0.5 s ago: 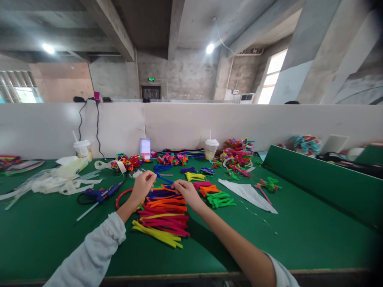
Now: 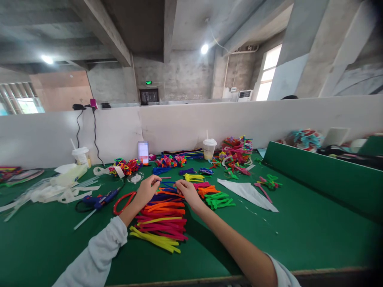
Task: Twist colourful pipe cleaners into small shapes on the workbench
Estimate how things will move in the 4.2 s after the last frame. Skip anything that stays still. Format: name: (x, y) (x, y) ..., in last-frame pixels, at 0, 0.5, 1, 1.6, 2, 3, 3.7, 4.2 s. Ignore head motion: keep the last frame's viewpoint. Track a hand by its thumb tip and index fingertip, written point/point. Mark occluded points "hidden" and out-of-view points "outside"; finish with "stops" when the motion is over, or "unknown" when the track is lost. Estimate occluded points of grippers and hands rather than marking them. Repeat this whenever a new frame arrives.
blue pipe cleaner: (168, 183) (162, 168) (162, 167) (163, 168) (163, 168) hidden hidden hidden
left hand: (160, 181)/(162, 180) (157, 166)/(157, 166) (156, 164)/(160, 164) (156, 171)/(159, 172) (155, 164)/(157, 165) (156, 194)/(156, 194) (163, 192)/(162, 194) (160, 192)/(160, 193)
right hand: (176, 181)/(174, 187) (179, 183)/(174, 185) (177, 185)/(171, 189) (175, 188)/(169, 191) (175, 189)/(169, 192) (170, 197)/(168, 196) (167, 191)/(167, 193) (169, 191)/(168, 193)

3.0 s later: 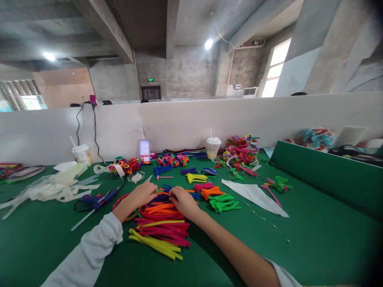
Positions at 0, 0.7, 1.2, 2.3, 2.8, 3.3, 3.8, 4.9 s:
orange pipe cleaner: hidden hidden hidden (168, 198) (170, 202) (171, 204) (167, 202) (172, 207)
left hand: (157, 195)/(156, 196) (164, 194)/(163, 196) (161, 193)/(160, 195) (163, 188)/(163, 190) (166, 192)/(165, 196) (165, 191)/(166, 196) (165, 192)/(166, 197) (165, 195)/(168, 199)
right hand: (172, 199)/(169, 198) (169, 192)/(168, 194) (170, 192)/(169, 195) (168, 190)/(168, 194) (171, 194)/(171, 198) (166, 194)/(169, 197) stops

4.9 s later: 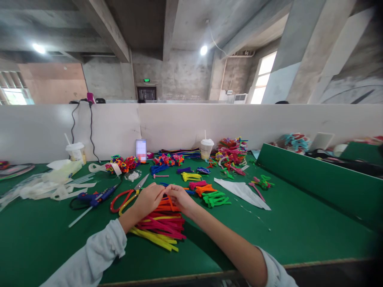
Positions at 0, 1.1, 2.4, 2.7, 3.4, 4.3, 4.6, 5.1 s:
left hand: (163, 191)/(165, 195) (163, 190)/(164, 195) (165, 187)/(164, 186) (164, 187)/(163, 188) (163, 193)/(163, 192) (162, 183)/(161, 183) stops
right hand: (166, 191)/(167, 193) (165, 192)/(167, 194) (167, 185)/(169, 188) (167, 184)/(170, 188) (165, 186)/(169, 190) (168, 183)/(170, 187) stops

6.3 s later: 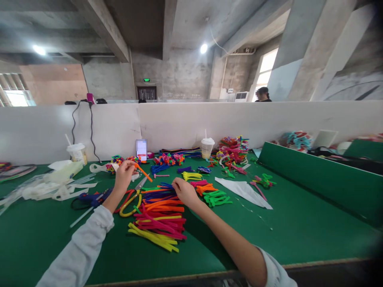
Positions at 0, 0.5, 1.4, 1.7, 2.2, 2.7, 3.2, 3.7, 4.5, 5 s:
orange pipe cleaner: (142, 171) (159, 166) (204, 185) (205, 184) hidden hidden hidden hidden hidden hidden
left hand: (137, 166)/(136, 164) (153, 169)/(156, 166) (199, 184)/(202, 189) (201, 193)/(204, 194) (184, 182)/(186, 184) (155, 198)/(154, 200) (158, 190)/(159, 193) (159, 189)/(161, 191) (161, 183)/(159, 185) (164, 186)/(162, 189)
right hand: (174, 183)/(173, 187) (175, 183)/(174, 187) (163, 203)/(158, 202) (163, 205)/(158, 203) (164, 199)/(161, 193) (166, 194)/(165, 197) (166, 191)/(166, 193) (169, 188)/(167, 191) (166, 186)/(167, 191) (167, 185)/(169, 189)

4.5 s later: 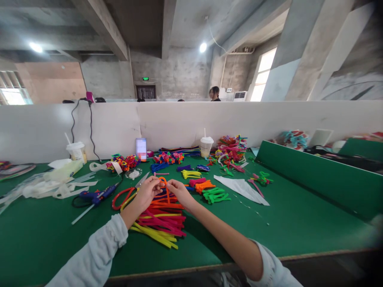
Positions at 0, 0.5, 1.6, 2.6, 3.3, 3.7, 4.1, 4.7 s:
left hand: (161, 181)/(159, 182) (165, 183)/(163, 186) (164, 187)/(165, 192) (163, 191)/(165, 192) (162, 194)/(163, 196) (166, 184)/(161, 194) (166, 184)/(164, 188) (165, 186)/(161, 193)
right hand: (166, 184)/(167, 189) (168, 182)/(169, 187) (167, 187)/(168, 191) (168, 191)/(168, 193) (167, 192)/(167, 193) (168, 186)/(167, 190) stops

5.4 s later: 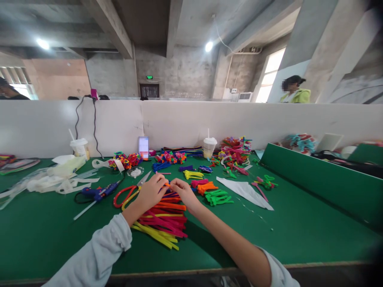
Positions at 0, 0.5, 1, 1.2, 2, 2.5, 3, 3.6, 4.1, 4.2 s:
orange pipe cleaner: (168, 186) (168, 189) (168, 183) (170, 188) (169, 194) (169, 192) (172, 191) (171, 188) (172, 193) (172, 193)
left hand: (166, 186)/(168, 185) (166, 185)/(165, 193) (166, 180)/(166, 182) (165, 180)/(165, 181) (169, 180)/(169, 186) (166, 179)/(167, 179) (167, 181)/(168, 182) (169, 183)/(170, 185) (166, 183)/(167, 180) (166, 183)/(168, 181)

